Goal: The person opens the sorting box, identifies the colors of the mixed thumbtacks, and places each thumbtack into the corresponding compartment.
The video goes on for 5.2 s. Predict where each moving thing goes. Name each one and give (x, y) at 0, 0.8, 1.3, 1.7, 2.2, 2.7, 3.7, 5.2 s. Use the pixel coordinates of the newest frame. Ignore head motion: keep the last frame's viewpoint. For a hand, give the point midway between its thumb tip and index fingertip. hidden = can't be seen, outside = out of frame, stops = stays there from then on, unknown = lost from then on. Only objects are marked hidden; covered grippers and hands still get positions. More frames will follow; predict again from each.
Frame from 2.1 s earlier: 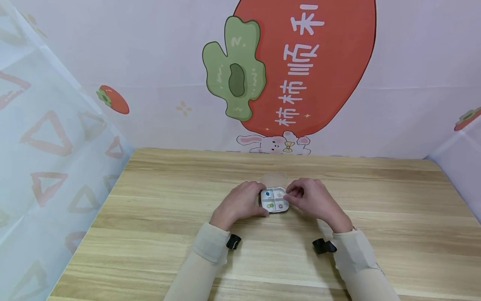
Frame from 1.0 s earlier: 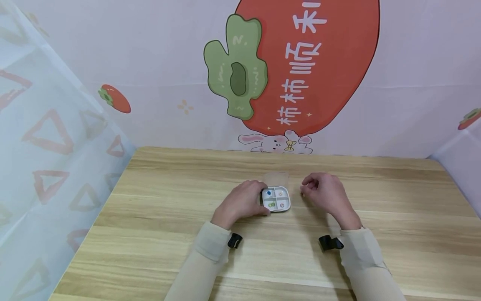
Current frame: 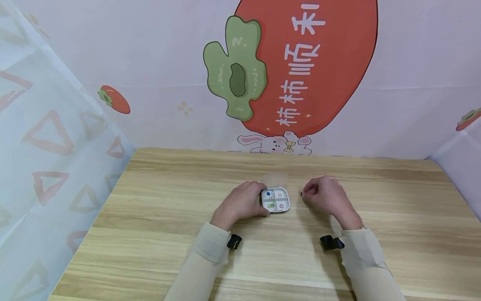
pink thumbtack: (302, 194) (302, 193) (301, 193) (301, 194) (300, 194) (300, 194) hidden (293, 189)
right hand: (302, 195) (301, 198) (301, 199) (301, 199) (300, 198) (299, 198) (298, 195) (291, 190)

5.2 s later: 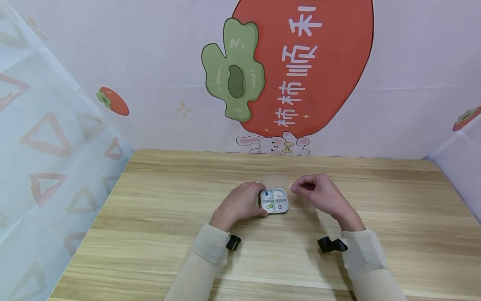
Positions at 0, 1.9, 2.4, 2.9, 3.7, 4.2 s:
pink thumbtack: (292, 189) (287, 188) (285, 189) (283, 191) stops
right hand: (290, 190) (285, 191) (283, 193) stops

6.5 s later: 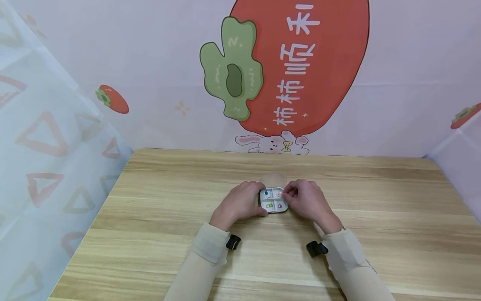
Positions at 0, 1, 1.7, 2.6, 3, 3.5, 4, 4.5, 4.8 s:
right hand: (281, 197) (285, 195) (288, 195) (293, 193) stops

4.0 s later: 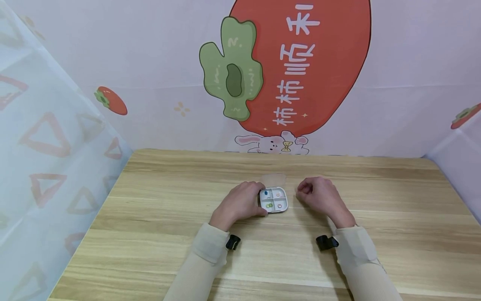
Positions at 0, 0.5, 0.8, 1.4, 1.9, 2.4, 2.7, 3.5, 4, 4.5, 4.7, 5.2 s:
pale thumbtack: hidden (297, 194) (297, 194) (297, 193) (297, 192) (296, 189) (295, 188) (294, 186) stops

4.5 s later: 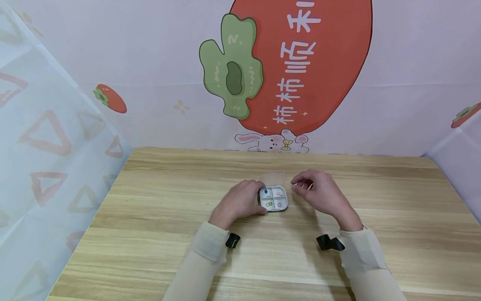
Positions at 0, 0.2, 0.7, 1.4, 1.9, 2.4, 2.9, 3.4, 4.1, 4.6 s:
pale thumbtack: (292, 185) (292, 185) (291, 185) (287, 187) (284, 190) (282, 192) (281, 195) stops
right hand: (290, 188) (290, 188) (289, 189) (285, 191) (282, 193) (280, 196) (280, 199) unknown

